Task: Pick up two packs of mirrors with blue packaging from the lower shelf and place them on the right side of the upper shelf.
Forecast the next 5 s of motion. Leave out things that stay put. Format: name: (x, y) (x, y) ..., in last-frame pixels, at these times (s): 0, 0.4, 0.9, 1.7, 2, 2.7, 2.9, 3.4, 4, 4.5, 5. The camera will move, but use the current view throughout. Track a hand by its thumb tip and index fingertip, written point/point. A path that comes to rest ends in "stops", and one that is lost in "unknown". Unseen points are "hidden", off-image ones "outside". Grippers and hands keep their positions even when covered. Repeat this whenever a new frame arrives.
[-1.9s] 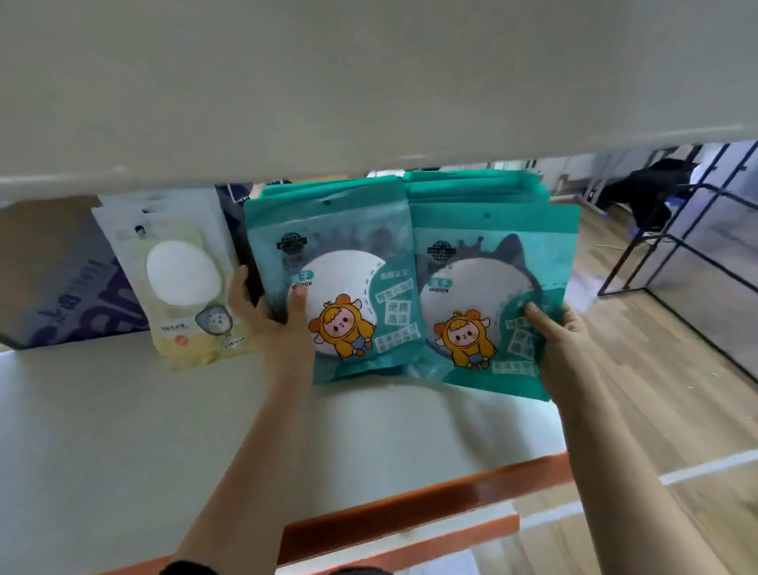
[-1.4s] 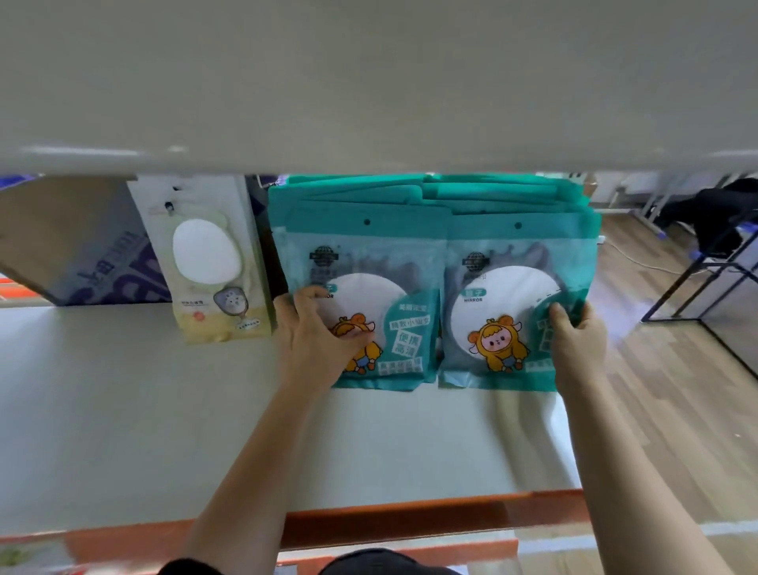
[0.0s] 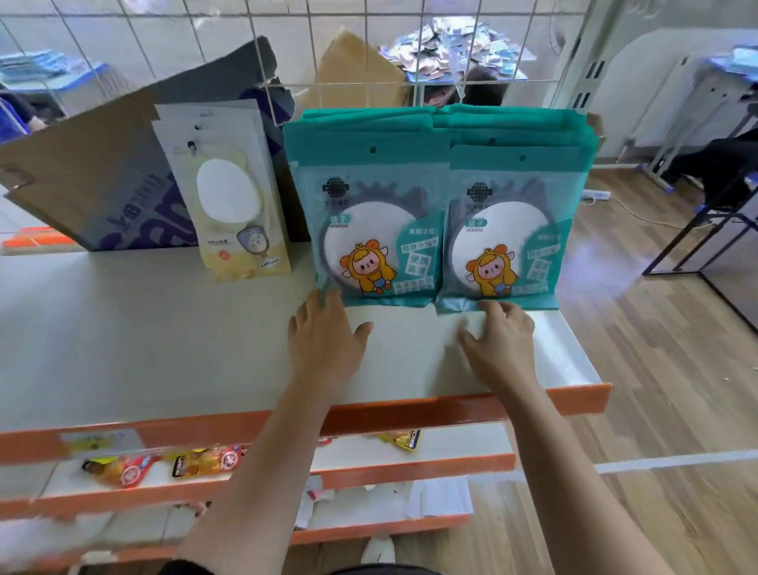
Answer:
left hand: (367, 315)/(332, 276) (250, 414)/(214, 383) outside outside outside outside outside outside outside outside outside
right hand: (460, 322)/(483, 299) (368, 376)/(374, 344) (74, 488)/(92, 442) outside outside outside outside outside outside outside outside

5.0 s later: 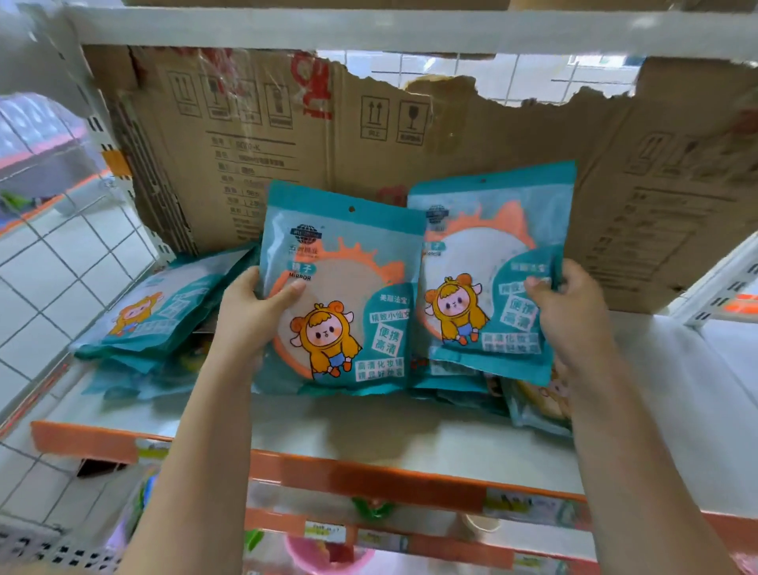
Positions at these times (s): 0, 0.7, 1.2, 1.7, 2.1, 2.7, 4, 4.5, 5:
teal mirror pack with orange frame: (340, 292) outside outside outside outside outside outside outside outside
teal mirror pack with orange frame: (489, 273) outside outside outside outside outside outside outside outside
left hand: (301, 278)/(290, 266) (683, 374)/(682, 366) outside outside outside outside outside outside outside
right hand: (525, 272)/(519, 264) outside outside outside outside outside outside outside outside

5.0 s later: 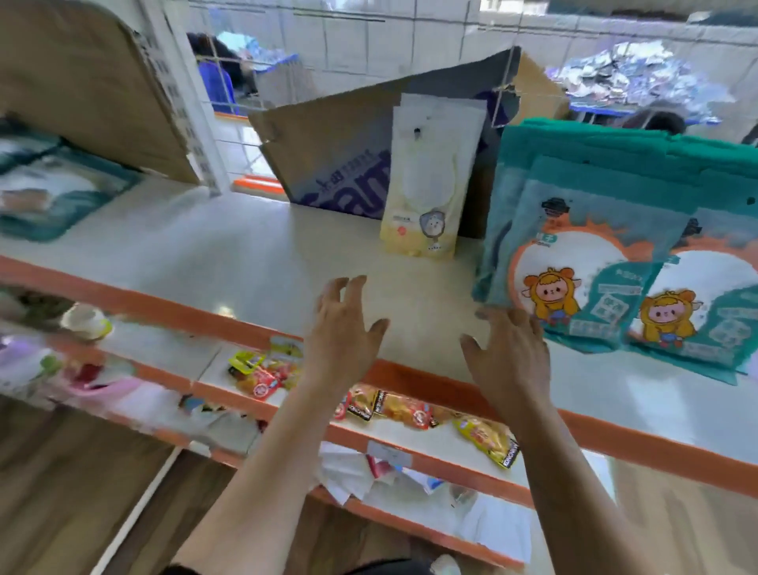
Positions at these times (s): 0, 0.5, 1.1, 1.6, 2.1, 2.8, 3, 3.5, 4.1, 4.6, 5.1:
teal mirror pack with gray frame: hidden outside outside outside outside outside outside (17, 175) (40, 177) (50, 168) (95, 190)
teal mirror pack with yellow frame: (59, 192) (59, 192) (59, 192) (59, 192) (59, 192) (55, 191) (37, 188) (76, 198) (88, 185) (71, 186) (42, 238)
left hand: (385, 313)/(362, 270) (58, 381)/(29, 345) outside outside outside outside outside outside outside (5, 159)/(7, 151) (48, 181)/(66, 171)
right hand: (465, 330)/(483, 304) (144, 363)/(168, 335) outside/(13, 258) outside (11, 204)/(44, 196) (55, 178)/(63, 181) (46, 168)/(45, 169) (64, 184)/(77, 180) (79, 178)/(84, 172) (39, 173)/(79, 187) outside/(63, 260)

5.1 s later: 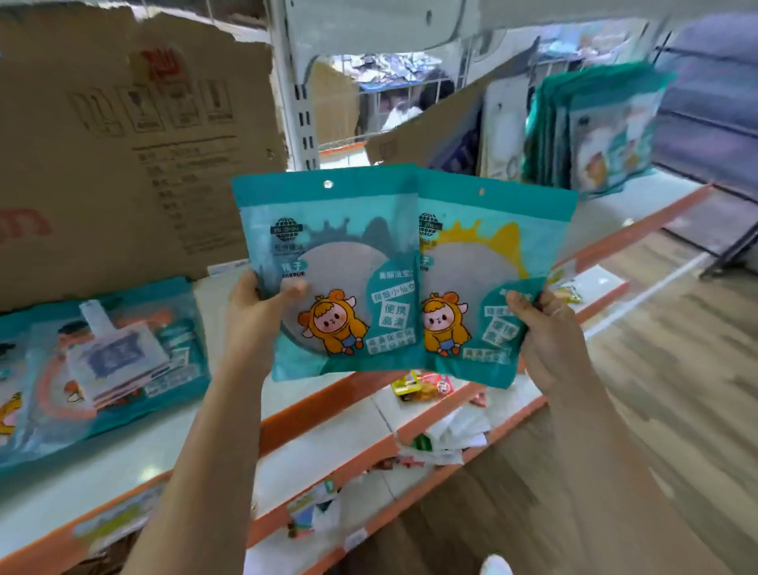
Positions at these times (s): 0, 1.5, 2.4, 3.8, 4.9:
teal mirror pack with gray frame: (332, 273) (620, 148) (579, 163) (574, 160) hidden
teal mirror pack with yellow frame: (486, 277) (728, 159) (645, 145) (630, 135) hidden
left hand: (305, 286)/(292, 271) (619, 146)/(608, 139) (604, 175)/(591, 155) (606, 188)/(596, 163) (582, 364)/(544, 366)
right hand: (502, 290)/(503, 285) (744, 164)/(745, 160) (660, 145)/(662, 138) (642, 181)/(650, 148) (567, 330)/(532, 305)

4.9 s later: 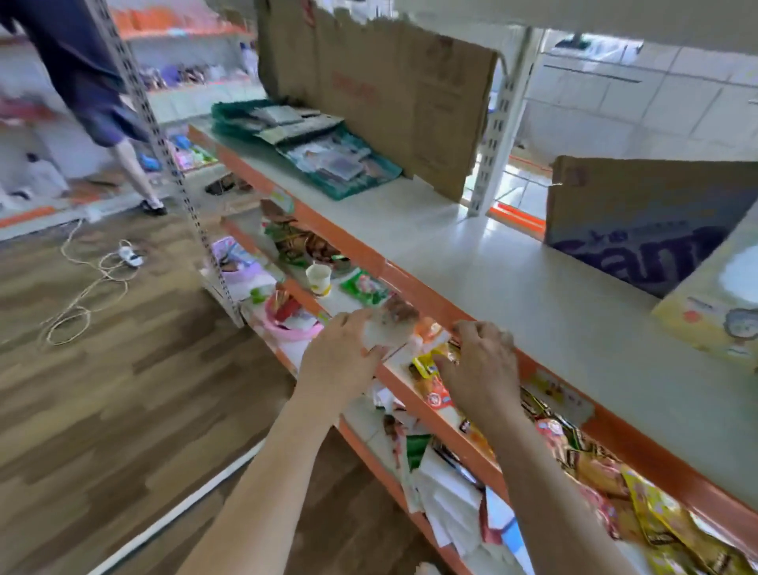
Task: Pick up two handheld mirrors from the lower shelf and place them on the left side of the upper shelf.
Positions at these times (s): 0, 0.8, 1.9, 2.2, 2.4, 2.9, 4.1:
green handheld mirror: hidden hidden (281, 112) (281, 112) (281, 112) (286, 113) (268, 98)
left hand: (386, 338)/(372, 303) (269, 211)/(265, 198) (216, 131)/(217, 129) (230, 108)/(233, 106) (249, 96)/(254, 93) (285, 110)/(285, 109) (275, 87)/(274, 89)
right hand: (434, 349)/(453, 319) (289, 204)/(301, 193) (255, 127)/(269, 123) (277, 114)/(292, 112) (283, 111)/(301, 112) (275, 114)/(299, 110) (295, 114)/(300, 110)

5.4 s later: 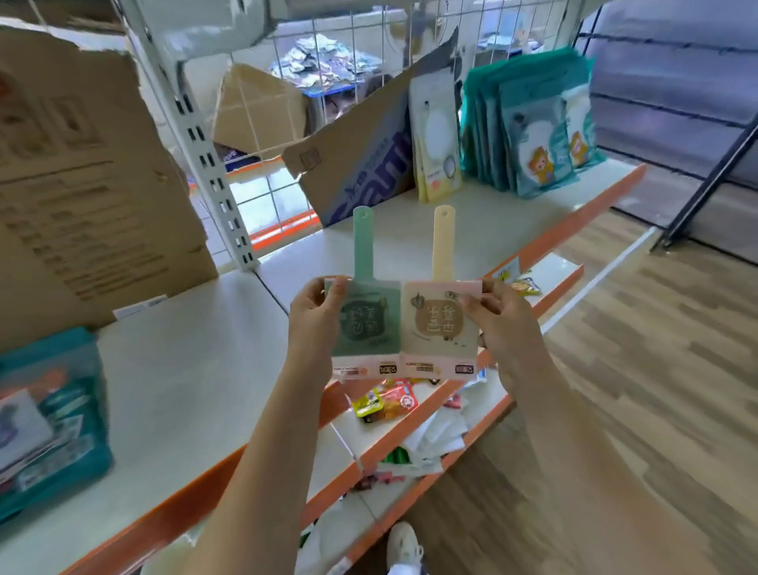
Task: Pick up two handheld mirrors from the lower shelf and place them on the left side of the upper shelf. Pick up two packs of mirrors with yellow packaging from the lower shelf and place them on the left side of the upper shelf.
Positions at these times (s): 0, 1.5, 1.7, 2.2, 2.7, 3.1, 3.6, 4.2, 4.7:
green handheld mirror: (365, 314) (359, 185) (357, 180) (353, 178) (358, 177) hidden hidden hidden hidden
cream handheld mirror: (439, 315) (398, 207) (385, 194) (366, 193) (367, 194) (366, 191) (366, 191) hidden hidden
left hand: (342, 273)/(351, 281) (359, 186)/(351, 182) (353, 186)/(337, 181) (342, 197)/(339, 195) (357, 196)/(345, 196) (369, 226)/(342, 214) (280, 315)/(242, 306) outside outside
right hand: (459, 295)/(461, 289) (401, 190)/(399, 189) (391, 179)/(389, 177) (370, 188)/(377, 177) (374, 203)/(380, 181) (390, 223)/(389, 206) (324, 304)/(312, 284) outside outside

